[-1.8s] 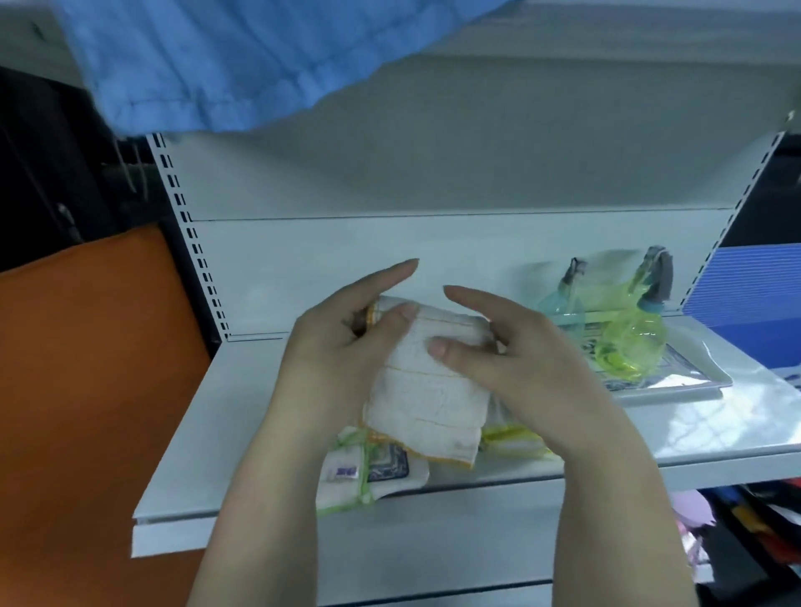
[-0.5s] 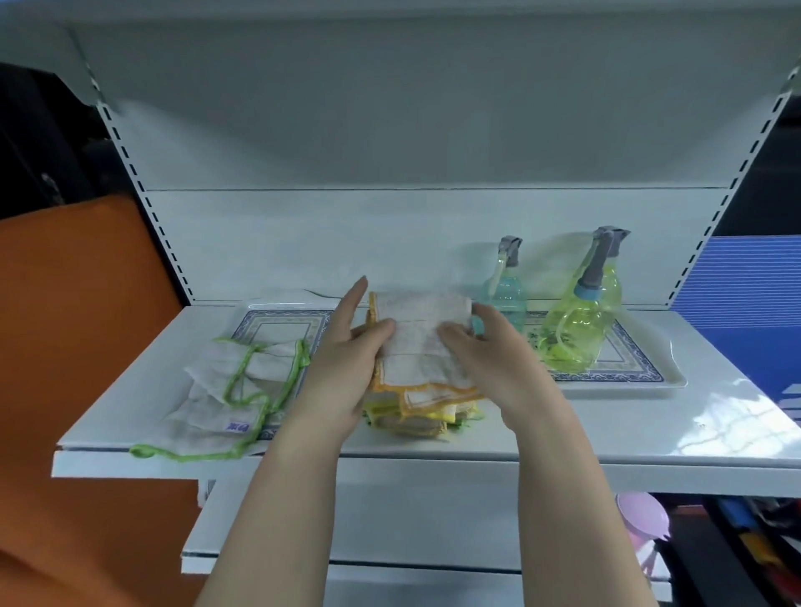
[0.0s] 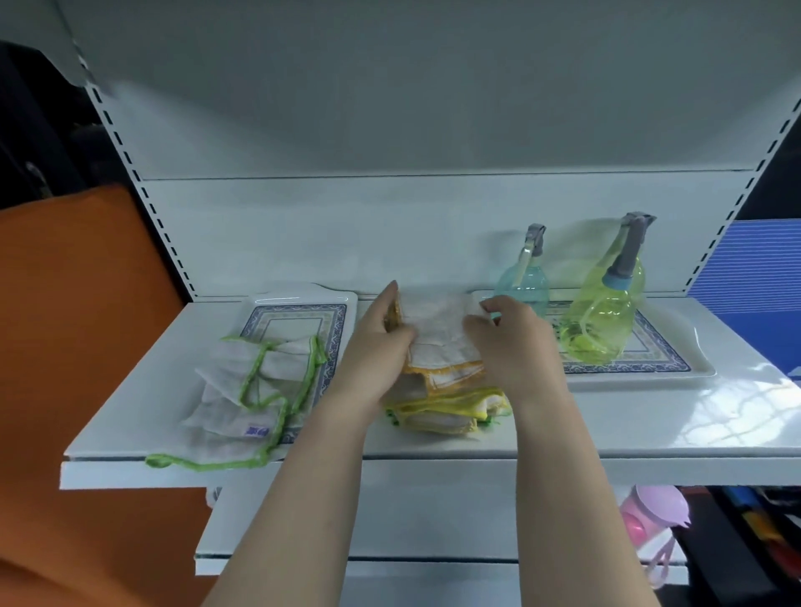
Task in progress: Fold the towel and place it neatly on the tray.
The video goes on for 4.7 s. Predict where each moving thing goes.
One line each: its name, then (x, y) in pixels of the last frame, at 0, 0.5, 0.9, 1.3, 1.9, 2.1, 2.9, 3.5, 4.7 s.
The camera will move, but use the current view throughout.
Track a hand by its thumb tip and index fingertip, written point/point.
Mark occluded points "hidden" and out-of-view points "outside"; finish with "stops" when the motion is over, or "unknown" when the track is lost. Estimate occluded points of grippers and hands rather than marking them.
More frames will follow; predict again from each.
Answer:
orange-edged white towel: (438, 332) (483, 345) stops
green-edged towel with purple label: (244, 400) (244, 400) (220, 402) (203, 397) (194, 335) (199, 340) (150, 341) (44, 393) (222, 454)
left hand: (412, 325)/(399, 277) (274, 310)/(288, 279) (229, 370)/(234, 328) (205, 363)/(220, 313) (235, 279)/(251, 300) (254, 293)/(269, 294) (147, 309)/(135, 226) (142, 330)/(154, 254) (213, 278)/(239, 247)
right hand: (477, 320)/(474, 306) (376, 309)/(378, 289) (258, 379)/(279, 378) (268, 381)/(278, 362) (272, 274)/(273, 265) (274, 285)/(254, 277) (320, 315)/(319, 281) (218, 300)/(218, 301) (227, 292)/(209, 287)

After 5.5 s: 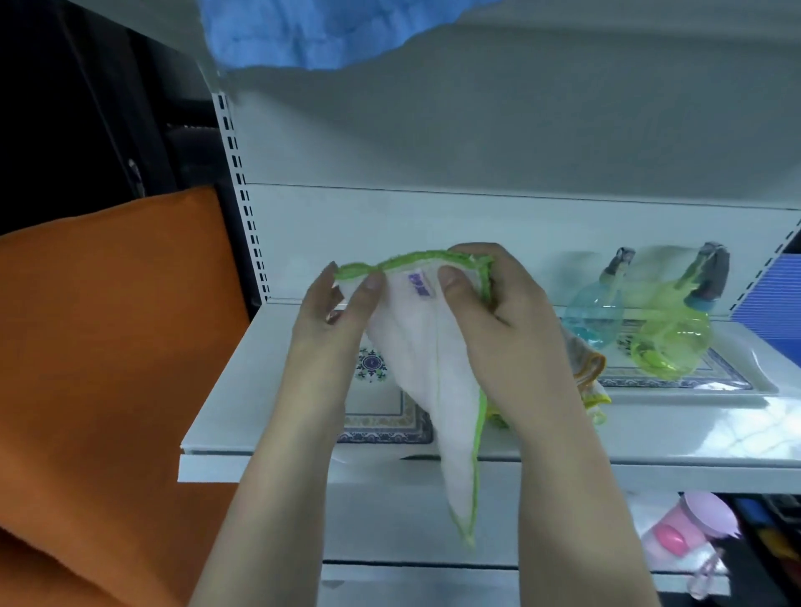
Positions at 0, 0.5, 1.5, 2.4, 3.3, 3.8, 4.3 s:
orange-edged white towel: (584, 359) (584, 359) (584, 359) (584, 359) (584, 359) (584, 359) (555, 405)
green-edged towel with purple label: (432, 350) (431, 358) (428, 373) (442, 368) (524, 352) (516, 350) (534, 344)
left hand: (390, 276)/(367, 259) (386, 237)/(410, 250) (400, 270)/(386, 252) (421, 340)/(420, 317) (510, 323)/(473, 291) (509, 334)/(499, 356) (531, 320)/(522, 290)
right hand: (447, 266)/(440, 260) (471, 256)/(463, 257) (449, 281)/(487, 229) (467, 347)/(479, 336) (583, 332)/(572, 305) (569, 345)/(579, 355) (591, 337)/(600, 342)

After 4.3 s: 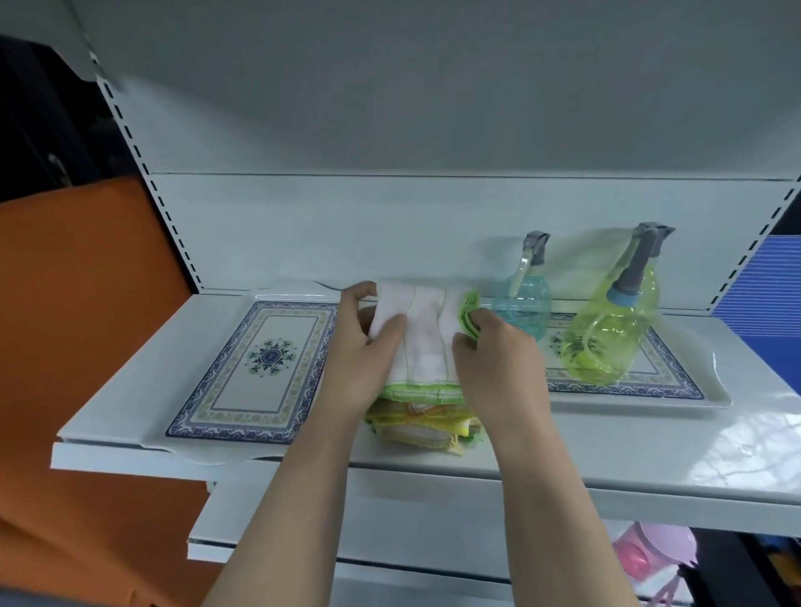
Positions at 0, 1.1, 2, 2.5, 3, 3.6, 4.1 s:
orange-edged white towel: (423, 409) (221, 402) (298, 400) stops
green-edged towel with purple label: (423, 340) (259, 366) (254, 402) (230, 395) stops
yellow-edged folded towels: (423, 428) (423, 428) (423, 428) (434, 375) (420, 372) (403, 310) (376, 320)
left hand: (400, 314)/(386, 281) (200, 362)/(206, 332) (240, 345)/(259, 327) (399, 375)/(392, 331) (386, 366)/(371, 315) (362, 319)/(390, 326) (342, 310)/(370, 301)
right hand: (471, 334)/(475, 341) (265, 335)/(292, 305) (307, 360)/(317, 332) (450, 383)/(463, 409) (446, 369)/(456, 336) (427, 320)/(430, 278) (406, 306)/(404, 270)

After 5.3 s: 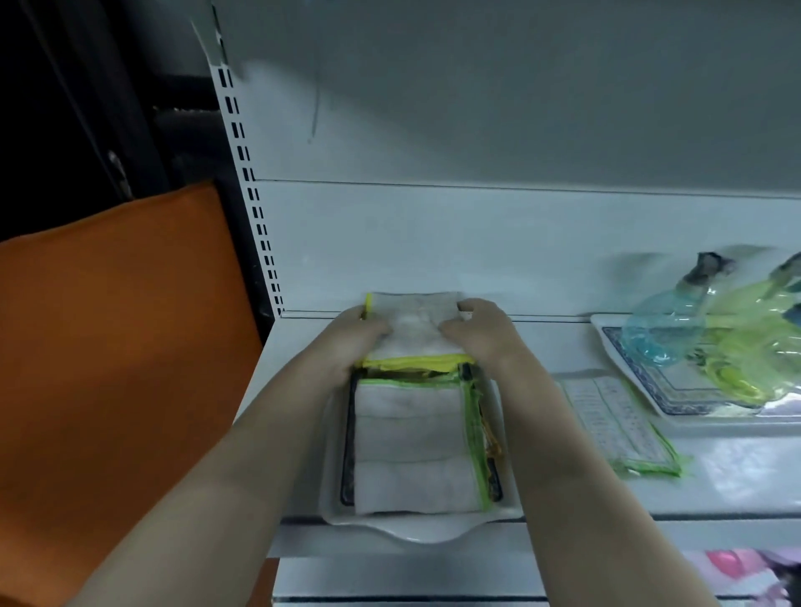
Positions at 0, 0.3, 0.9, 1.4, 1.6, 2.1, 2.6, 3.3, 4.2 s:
green-edged towel with purple label: (417, 444) (417, 444) (417, 444) (417, 444) (417, 444) (417, 444) (417, 444) (417, 444) (497, 407)
yellow-edged folded towels: (416, 329) (420, 331) (418, 332) (418, 332) (418, 332) (418, 332) (418, 332) (418, 332) (359, 370)
green-edged textured towel: (616, 426) (616, 426) (616, 426) (624, 436) (609, 423) (468, 399) (418, 435) (415, 432) (483, 363)
white tray with blue pattern: (419, 419) (419, 419) (419, 419) (419, 419) (419, 419) (419, 419) (419, 419) (418, 416) (433, 408)
left hand: (396, 331)/(400, 327) (395, 316)/(397, 302) (587, 392)/(557, 355) (578, 406)/(590, 378) (565, 382)/(576, 339) (424, 364)/(408, 302) (351, 356)/(350, 334) (330, 383)/(348, 362) (447, 454)/(450, 465)
right hand: (442, 321)/(452, 312) (466, 321)/(469, 305) (646, 399)/(642, 385) (663, 450)/(641, 426) (640, 413)/(617, 374) (513, 398)/(501, 356) (480, 390)/(481, 368) (496, 398)/(499, 405) (402, 305)/(416, 305)

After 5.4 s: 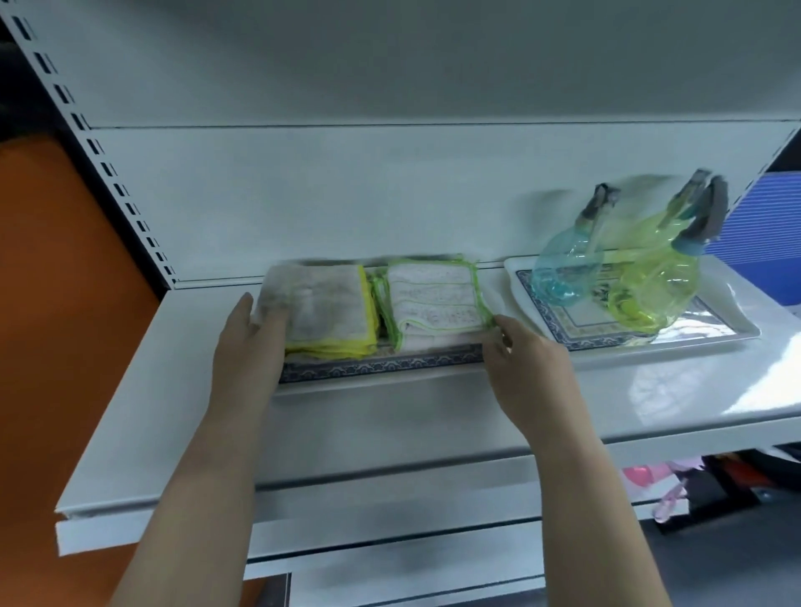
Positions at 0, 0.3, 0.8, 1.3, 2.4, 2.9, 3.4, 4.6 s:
green-edged towel with purple label: (436, 342) (463, 335) (469, 335) (476, 335) stops
yellow-edged folded towels: (322, 308) (341, 303) stops
green-edged textured towel: (434, 299) (458, 293) (492, 293) stops
white tray with blue pattern: (379, 335) (401, 329) stops
blue spray bottle: (568, 260) (568, 260) (568, 260) (568, 260) (575, 270) (575, 277) (584, 278) (584, 278)
yellow spray bottle with blue trigger: (660, 282) (660, 282) (660, 282) (660, 282) (650, 266) (654, 274) stops
yellow spray bottle with pale trigger: (653, 240) (653, 240) (653, 240) (653, 240) (653, 240) (653, 240) (653, 240) (730, 269)
left hand: (276, 289)/(242, 282) (315, 298)/(276, 282) (496, 296)/(473, 257) (634, 275)/(542, 232) (622, 279)/(580, 243) (617, 292)/(557, 236) (628, 297)/(561, 228) (611, 302)/(564, 240)
right hand: (497, 339)/(492, 338) (532, 338)/(530, 350) (655, 323)/(661, 302) (685, 281)/(719, 254) (625, 270)/(656, 256) (654, 281)/(654, 239) (692, 230)/(701, 202) (793, 256)/(799, 243)

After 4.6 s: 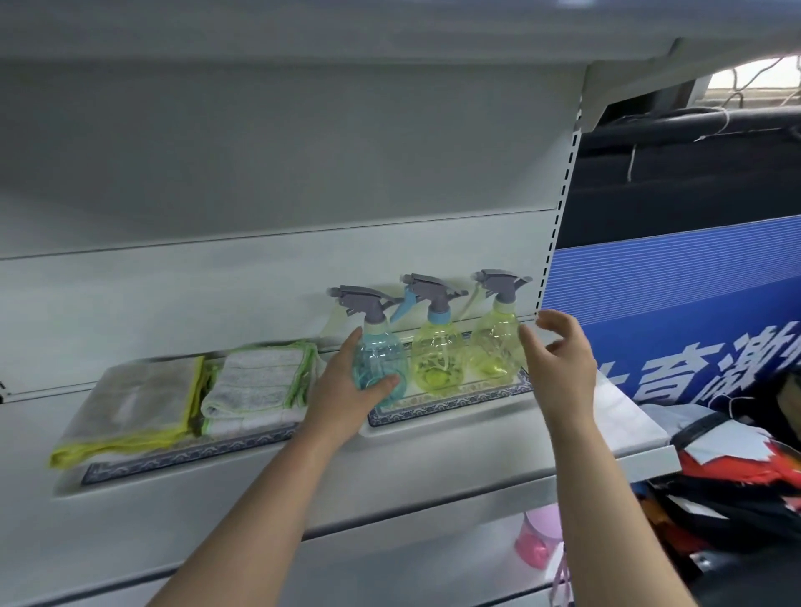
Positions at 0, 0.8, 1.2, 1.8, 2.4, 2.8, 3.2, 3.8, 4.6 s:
second white tray with blue pattern: (448, 378) (448, 378) (448, 378) (448, 378) (447, 374) (458, 366) (467, 366) stops
blue spray bottle: (379, 355) (379, 356) (377, 353) (376, 354) (385, 354) (395, 346) stops
left hand: (398, 375)/(359, 323) (396, 374)/(357, 327) (403, 374)/(345, 321) (401, 381)/(331, 330) (396, 420)/(362, 369) (402, 414)/(379, 361) (311, 428)/(308, 369) (63, 435)/(30, 427) (66, 448)/(67, 409)
right hand: (522, 321)/(535, 309) (415, 352)/(454, 317) (488, 337)/(551, 308) (479, 333)/(535, 308) (508, 385)/(508, 407) (506, 381)/(501, 394) (353, 389)/(358, 404) (262, 420)/(261, 440) (277, 440)/(272, 447)

